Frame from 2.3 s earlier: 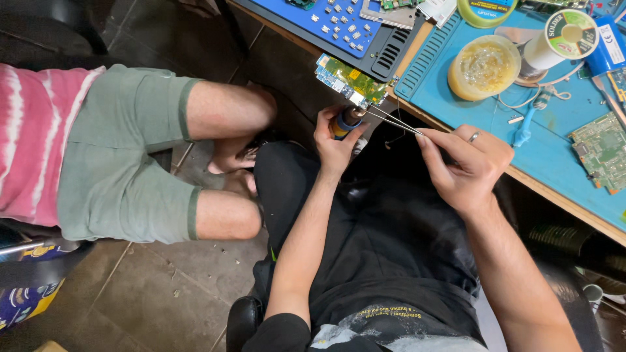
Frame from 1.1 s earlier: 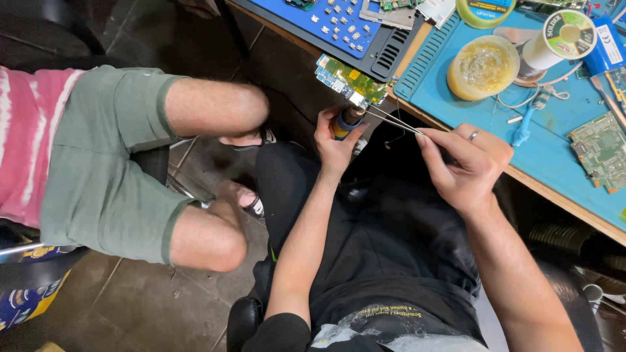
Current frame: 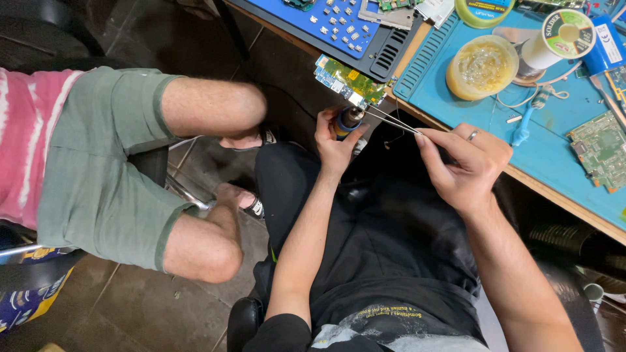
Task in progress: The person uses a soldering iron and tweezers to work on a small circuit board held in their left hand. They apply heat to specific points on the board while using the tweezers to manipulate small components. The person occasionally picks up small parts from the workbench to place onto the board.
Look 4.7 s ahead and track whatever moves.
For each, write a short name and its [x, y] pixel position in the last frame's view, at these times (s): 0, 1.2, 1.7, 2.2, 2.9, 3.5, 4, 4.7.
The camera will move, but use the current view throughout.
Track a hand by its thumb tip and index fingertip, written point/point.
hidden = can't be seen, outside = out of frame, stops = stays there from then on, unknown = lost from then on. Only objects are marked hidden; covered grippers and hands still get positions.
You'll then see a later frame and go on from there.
metal tweezers: [398, 122] [400, 123] [399, 123] [400, 123] [400, 123] [424, 110] stops
right hand: [423, 130]/[420, 136] [423, 130]/[421, 136] [424, 130]/[421, 136] [422, 130]/[421, 135] [423, 130]/[420, 132] [445, 125]/[443, 121] stops

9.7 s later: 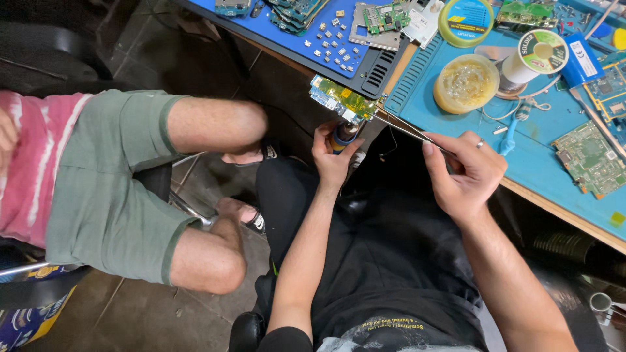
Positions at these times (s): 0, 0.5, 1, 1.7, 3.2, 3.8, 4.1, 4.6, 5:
metal tweezers: [408, 128] [403, 131] [394, 138] stops
right hand: [425, 145]/[427, 138] [421, 145]/[424, 138] [412, 149]/[413, 144] stops

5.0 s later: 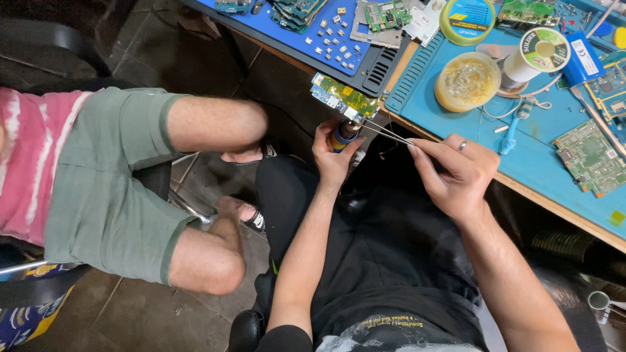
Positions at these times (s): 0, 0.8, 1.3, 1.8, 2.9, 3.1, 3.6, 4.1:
metal tweezers: [393, 135] [393, 135] [396, 134] [410, 124] [491, 143] [489, 139] [419, 121] [395, 95]
small metal connector: hidden hidden hidden hidden [486, 122] [473, 117] [385, 97] [363, 73]
left hand: [367, 139]/[340, 127] [366, 139]/[340, 126] [367, 139]/[339, 127] [357, 136]/[335, 122] [362, 136]/[333, 125] [355, 134]/[333, 122] stops
right hand: [414, 145]/[412, 147] [414, 144]/[412, 146] [417, 145]/[415, 144] [438, 135]/[437, 140] [502, 164]/[486, 174] [510, 159]/[492, 165] [452, 136]/[447, 141] [419, 107]/[415, 110]

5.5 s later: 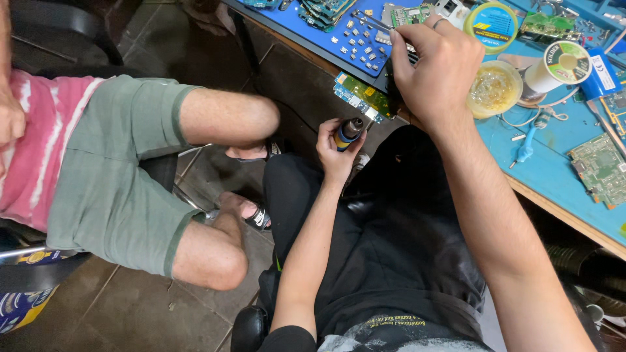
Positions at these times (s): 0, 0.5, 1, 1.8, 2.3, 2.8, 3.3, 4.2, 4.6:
blue and yellow hot air soldering handpiece: [348, 133] [349, 133] [348, 133] [337, 136] [328, 133] [316, 136] [312, 139] [335, 133] [334, 123]
metal tweezers: [381, 28] [386, 30] [393, 24] [476, 111] [491, 110] [490, 110] [494, 111] [487, 115] [490, 108]
left hand: [364, 135]/[343, 123] [363, 134]/[344, 123] [364, 135]/[344, 123] [352, 137]/[332, 127] [343, 137]/[324, 123] [326, 141]/[316, 129] [321, 142]/[311, 128] [339, 135]/[327, 123] [337, 121]/[332, 111]
right hand: [395, 31]/[397, 34] [396, 34]/[397, 33] [408, 30]/[408, 35] [497, 132]/[501, 143] [513, 131]/[511, 137] [509, 133]/[509, 135] [512, 133]/[507, 138] [507, 133]/[509, 138] [515, 135]/[502, 141]

